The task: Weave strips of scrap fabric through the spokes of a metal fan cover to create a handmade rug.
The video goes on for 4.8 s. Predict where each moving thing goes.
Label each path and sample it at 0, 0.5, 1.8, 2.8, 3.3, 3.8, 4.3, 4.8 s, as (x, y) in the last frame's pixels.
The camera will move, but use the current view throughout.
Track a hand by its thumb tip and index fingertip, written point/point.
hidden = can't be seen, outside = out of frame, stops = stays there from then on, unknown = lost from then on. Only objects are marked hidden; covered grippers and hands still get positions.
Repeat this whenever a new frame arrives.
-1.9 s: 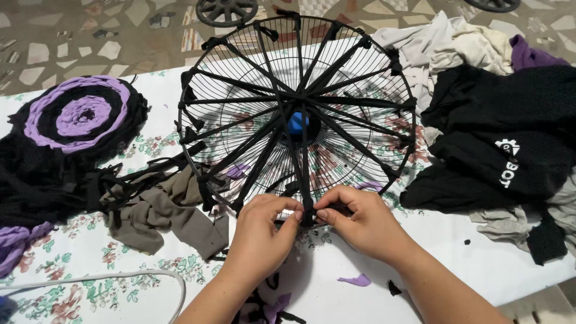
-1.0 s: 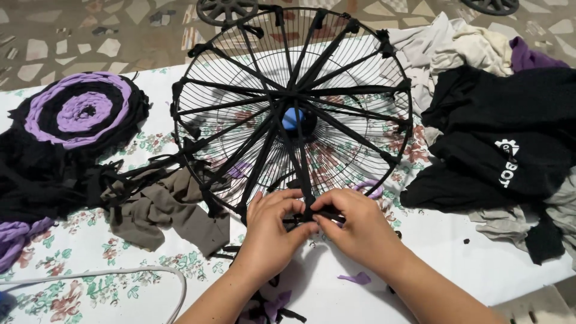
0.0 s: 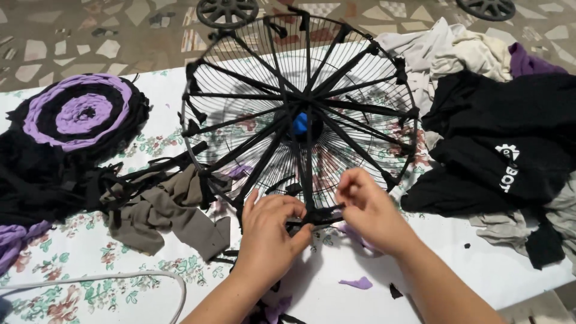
black fabric strip: (309, 180) (312, 181) (310, 181) (333, 172) (330, 178) (324, 174) stops
left hand: (309, 229)/(300, 221) (312, 227)/(305, 219) (323, 174)/(304, 134) (277, 210)/(268, 210) (323, 225)/(320, 220) (325, 215)/(320, 209) (320, 210)/(317, 212) (319, 210)/(318, 205)
right hand: (346, 214)/(342, 191) (340, 202)/(338, 197) (324, 236)/(314, 222) (355, 201)/(350, 189) (343, 203)/(344, 201) (338, 211)/(337, 199) (333, 213)/(331, 202) (332, 199)/(335, 193)

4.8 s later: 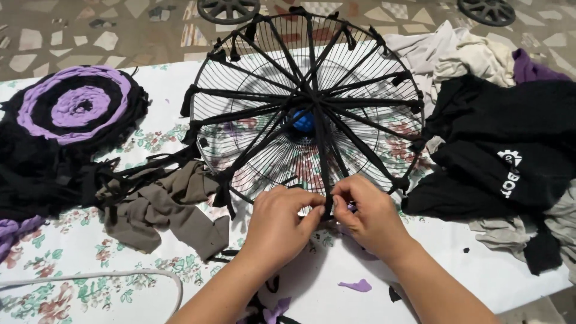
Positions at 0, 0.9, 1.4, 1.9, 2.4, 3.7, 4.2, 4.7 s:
black fabric strip: (325, 175) (323, 178) (344, 161) (321, 174) (314, 179) (306, 175) stops
left hand: (321, 210)/(321, 206) (328, 226)/(321, 223) (316, 208)/(313, 208) (293, 224)/(291, 210) (279, 219)/(275, 202) (305, 226)/(314, 193) (307, 219)/(313, 200) (302, 214)/(308, 193)
right hand: (334, 200)/(337, 193) (359, 181)/(355, 192) (352, 179)/(351, 190) (336, 212)/(328, 208) (324, 228)/(324, 232) (316, 228)/(319, 228) (316, 226)/(317, 224) (337, 195)/(317, 181)

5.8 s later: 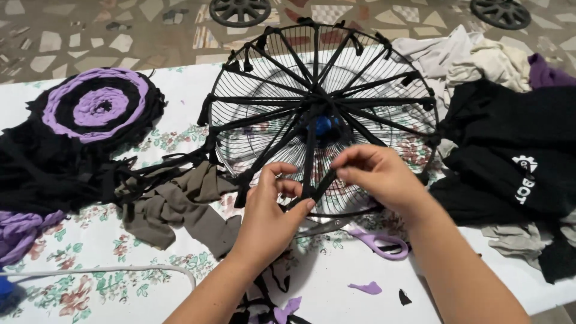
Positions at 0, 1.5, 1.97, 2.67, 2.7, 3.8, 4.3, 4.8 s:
black fabric strip: (310, 178) (325, 183) (323, 166) (328, 161) (326, 157) (340, 173) (351, 169) (340, 172)
left hand: (310, 203)/(292, 173) (315, 222)/(320, 206) (314, 224)/(327, 212) (312, 280)/(314, 274) (311, 277)/(313, 271) (318, 222)/(334, 215) (323, 217)/(330, 209) (318, 224)/(336, 212)
right hand: (341, 182)/(336, 172) (336, 201)/(311, 181) (318, 185)/(296, 176) (311, 187)/(308, 168) (312, 184)/(307, 163) (370, 196)/(361, 191) (369, 197)/(370, 198) (357, 213)/(359, 205)

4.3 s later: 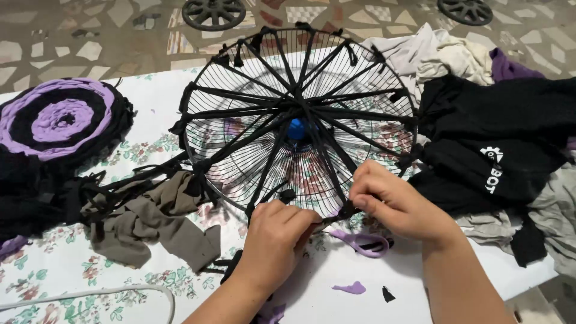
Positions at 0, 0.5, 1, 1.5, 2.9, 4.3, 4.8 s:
round metal fan cover with black fabric spokes: (298, 126) (299, 123) (300, 124) (299, 125) (284, 126) (290, 120) (291, 120)
black fabric strip: (334, 178) (324, 181) (323, 180) (326, 179) (306, 178) (331, 179) (296, 179)
left hand: (309, 229)/(315, 221) (304, 236)/(322, 223) (301, 236)/(323, 217) (297, 233)/(326, 212) (305, 219)/(298, 211) (288, 238)/(305, 206) (287, 213)/(283, 194)
right hand: (353, 207)/(355, 207) (342, 223)/(344, 214) (339, 217)/(339, 212) (356, 207)/(354, 204) (319, 212)/(321, 206) (341, 188)/(324, 193) (301, 232)/(293, 241)

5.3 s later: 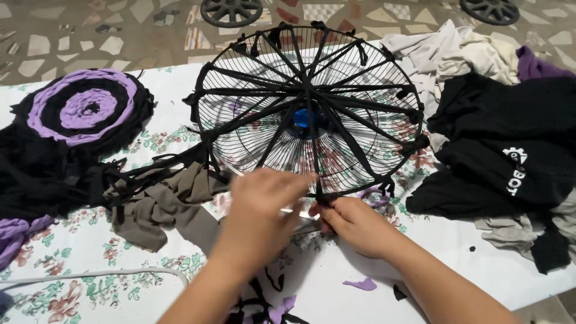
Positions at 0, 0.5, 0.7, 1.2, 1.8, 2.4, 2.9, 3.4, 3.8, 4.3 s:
round metal fan cover with black fabric spokes: (308, 112) (312, 115) (314, 115) (318, 114) (325, 114) (325, 115) (326, 115) (332, 114) (331, 112) (330, 107)
black fabric strip: (316, 166) (307, 167) (309, 165) (308, 163) (303, 170) (306, 169) (312, 170) (322, 166) (318, 164) (309, 160)
left hand: (298, 205)/(314, 178) (306, 205)/(307, 195) (308, 203)/(308, 190) (306, 206)/(301, 183) (297, 191)/(282, 164) (301, 195)/(289, 173) (298, 196)/(293, 185) (297, 202)/(290, 192) (297, 198)/(293, 179) (295, 202)/(281, 182)
right hand: (323, 212)/(315, 217) (350, 211)/(349, 208) (335, 187)/(328, 178) (317, 186)/(315, 184) (315, 181)/(308, 172) (323, 175)/(321, 172) (310, 179)/(311, 169) (308, 200)/(300, 191) (307, 201)/(309, 181) (308, 197)/(306, 184)

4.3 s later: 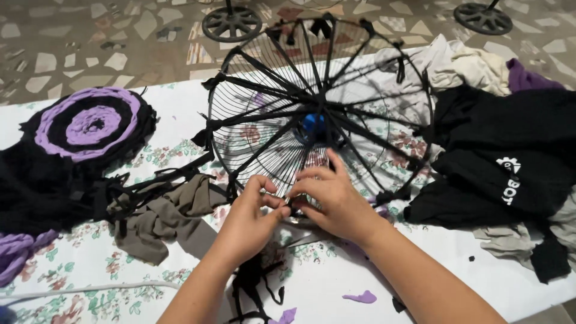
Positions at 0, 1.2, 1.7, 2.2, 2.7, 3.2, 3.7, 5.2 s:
round metal fan cover with black fabric spokes: (319, 119) (311, 120) (309, 128) (309, 118) (313, 126) (308, 120) (302, 131) (292, 135)
black fabric strip: (300, 171) (302, 175) (305, 183) (297, 180) (309, 183) (315, 176) (305, 189) (347, 197)
left hand: (287, 212)/(273, 193) (283, 222)/(308, 194) (292, 226)/(312, 206) (292, 201)/(292, 172) (299, 221)/(316, 202) (310, 212)/(315, 185) (279, 207)/(286, 197) (298, 149)/(293, 146)
right hand: (299, 208)/(296, 195) (309, 233)/(310, 225) (300, 260)/(305, 253) (276, 262)/(281, 251) (342, 247)/(341, 240) (351, 214)/(361, 211) (374, 197)/(364, 175) (300, 229)/(312, 231)

